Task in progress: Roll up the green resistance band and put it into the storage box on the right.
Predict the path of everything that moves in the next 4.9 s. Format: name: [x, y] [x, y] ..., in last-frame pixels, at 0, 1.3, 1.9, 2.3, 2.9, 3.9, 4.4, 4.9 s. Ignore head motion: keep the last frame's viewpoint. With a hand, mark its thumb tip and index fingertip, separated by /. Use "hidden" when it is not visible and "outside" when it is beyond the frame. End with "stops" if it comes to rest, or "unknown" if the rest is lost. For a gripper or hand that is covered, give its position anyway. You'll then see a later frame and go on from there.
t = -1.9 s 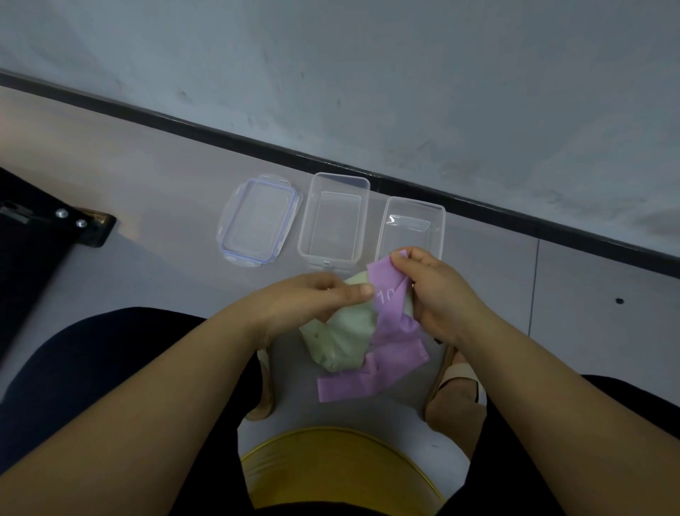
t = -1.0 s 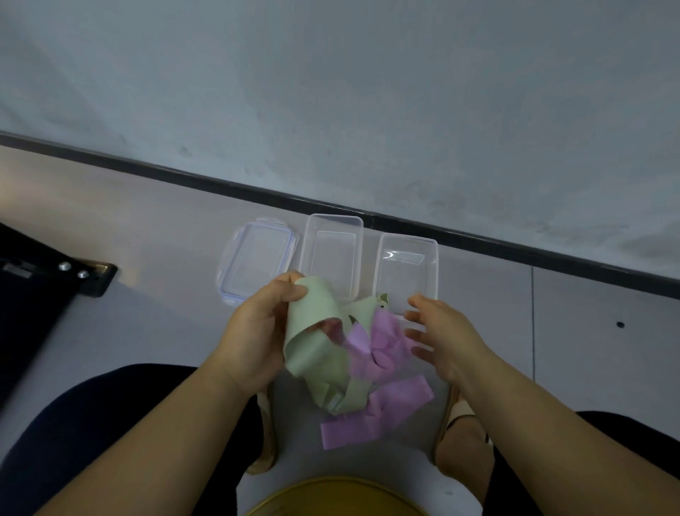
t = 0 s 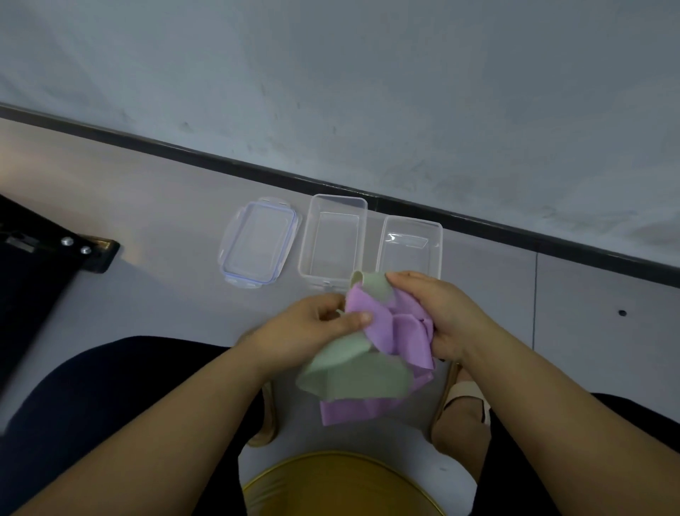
green resistance band: [356, 370] [296, 330] [308, 320] [299, 302] [337, 316] [369, 282] [313, 319] [307, 347]
purple resistance band: [393, 325] [351, 314] [372, 322] [352, 297] [362, 288] [394, 300] [406, 288] [388, 346]
left hand: [381, 317]/[371, 320] [321, 280]/[330, 292] [311, 269]/[325, 280] [314, 265]/[328, 262] [342, 294]/[343, 299] [318, 282]/[329, 294] [289, 255]/[307, 270] [318, 300]/[331, 295]
right hand: [382, 274]/[377, 284] [353, 319]/[346, 265] [374, 272]/[386, 277] [369, 282]/[384, 288] [357, 306]/[373, 315] [433, 235]/[418, 239] [453, 253]/[454, 258] [389, 329]/[396, 333]

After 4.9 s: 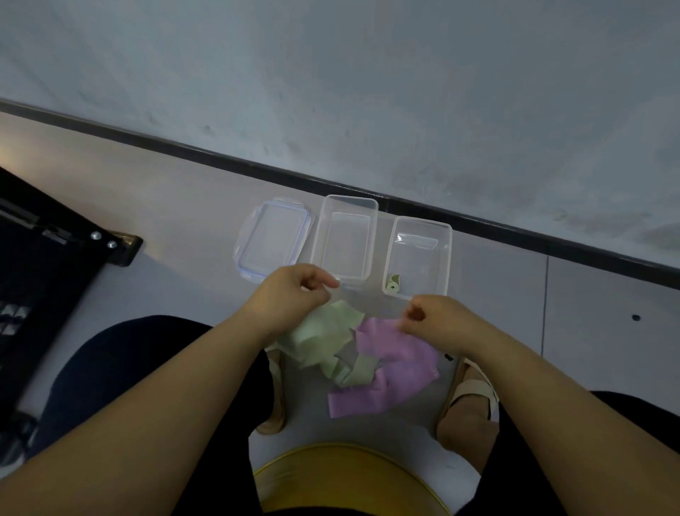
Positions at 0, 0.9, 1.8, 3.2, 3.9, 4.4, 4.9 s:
green resistance band: [317, 332] [508, 282] [387, 191] [411, 179] [396, 178] [405, 173] [400, 172]
left hand: [328, 289]/[340, 285] [431, 341]/[426, 325] [467, 101]/[438, 97] [397, 149]/[416, 140] [399, 158]/[404, 148] [403, 157]/[408, 147] [405, 154]/[411, 146]
right hand: [395, 320]/[402, 325] outside/[587, 153] [462, 115]/[470, 78] [428, 153]/[419, 140] [414, 153]/[405, 141] [414, 149]/[410, 144] [412, 152]/[409, 138]

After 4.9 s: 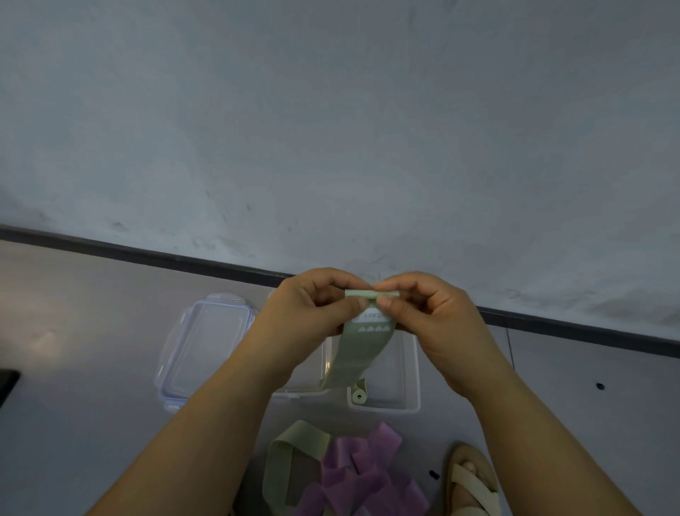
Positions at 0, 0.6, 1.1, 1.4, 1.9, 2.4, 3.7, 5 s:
green resistance band: [364, 328] [357, 327] [367, 327] [359, 325] [372, 327] [358, 327] [356, 326] [339, 364]
left hand: [367, 302]/[374, 293] [367, 303]/[369, 289] [368, 299]/[371, 290] [364, 306]/[367, 288] [370, 307]/[363, 283] [360, 305]/[362, 287] [359, 306]/[359, 283] [376, 349]/[368, 356]
right hand: [376, 299]/[372, 288] [377, 291]/[364, 292] [374, 301]/[373, 287] [377, 304]/[370, 284] [380, 297]/[377, 284] [378, 302]/[371, 283] [374, 296]/[364, 293] [362, 399]/[338, 313]

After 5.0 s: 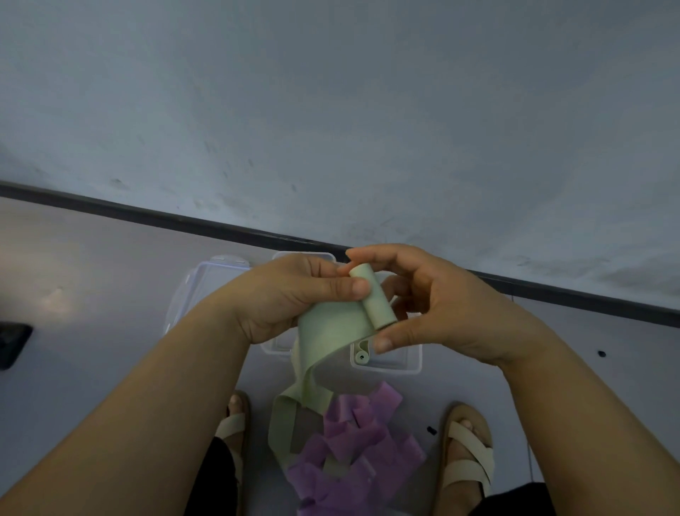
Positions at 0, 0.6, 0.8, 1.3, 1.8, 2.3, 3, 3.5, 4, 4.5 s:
green resistance band: [345, 317] [353, 306] [337, 291] [360, 277] [368, 264] [374, 264] [363, 276] [365, 271] [330, 319] [340, 318]
left hand: [384, 302]/[375, 310] [374, 287]/[372, 301] [376, 255]/[368, 266] [364, 248]/[369, 241] [362, 265]/[361, 233] [367, 251]/[370, 228] [368, 268]/[368, 238] [367, 252]/[369, 246] [359, 303]/[366, 303] [368, 291]/[366, 315]
right hand: [368, 351]/[345, 264] [362, 337]/[345, 258] [378, 275]/[363, 245] [368, 253]/[370, 241] [388, 243]/[372, 234] [382, 249]/[380, 227] [382, 242]/[365, 244] [374, 256]/[378, 235] [341, 353]/[317, 258] [346, 361]/[345, 279]

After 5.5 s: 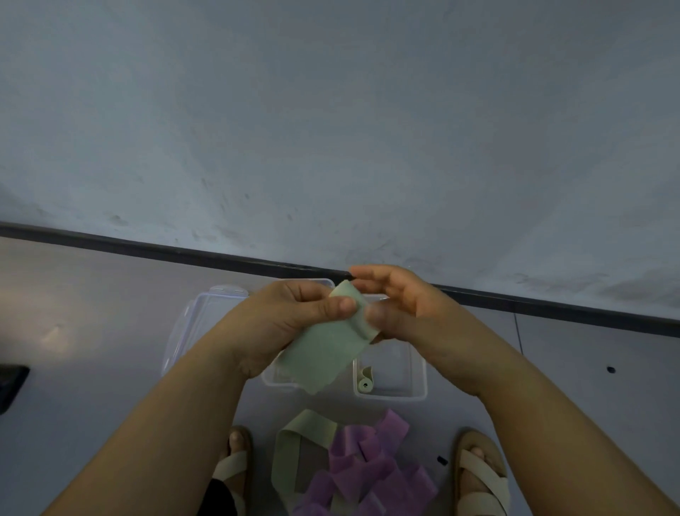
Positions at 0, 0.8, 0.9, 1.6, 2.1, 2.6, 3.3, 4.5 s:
green resistance band: [335, 332] [354, 313] [356, 311] [359, 312] [359, 313] [358, 307] [352, 287] [366, 326]
left hand: [359, 311]/[359, 317] [352, 295]/[361, 280] [350, 295]/[359, 275] [352, 288]/[359, 276] [355, 307]/[360, 275] [353, 291]/[359, 286] [346, 287]/[354, 273] [377, 327]/[364, 317]
right hand: [351, 311]/[343, 276] [358, 297]/[358, 275] [366, 291]/[361, 272] [369, 289]/[360, 265] [374, 278]/[356, 289] [363, 291]/[361, 270] [361, 301]/[363, 276] [338, 360]/[363, 305]

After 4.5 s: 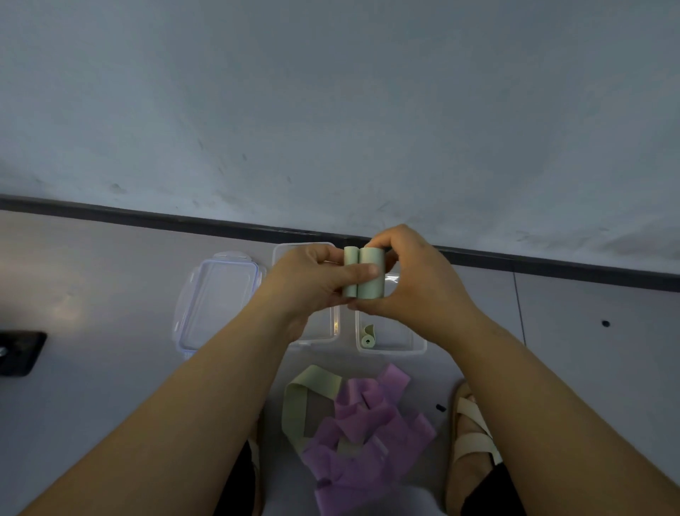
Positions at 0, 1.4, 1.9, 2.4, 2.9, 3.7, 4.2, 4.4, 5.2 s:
green resistance band: [365, 271] [385, 272] [402, 293] [406, 295] [405, 294] [394, 304] [373, 310] [385, 325] [388, 337]
left hand: [376, 272]/[364, 265] [370, 255]/[385, 262] [379, 279]/[391, 288] [410, 294]/[404, 291] [409, 292]/[406, 286] [399, 309]/[400, 288] [370, 316]/[371, 303] [359, 333]/[361, 326] [354, 346]/[355, 339]
right hand: [340, 303]/[363, 251] [364, 301]/[372, 241] [382, 326]/[386, 262] [385, 326]/[395, 263] [383, 317]/[396, 271] [390, 304]/[386, 281] [370, 308]/[372, 299] [390, 320]/[393, 313] [382, 338]/[383, 329]

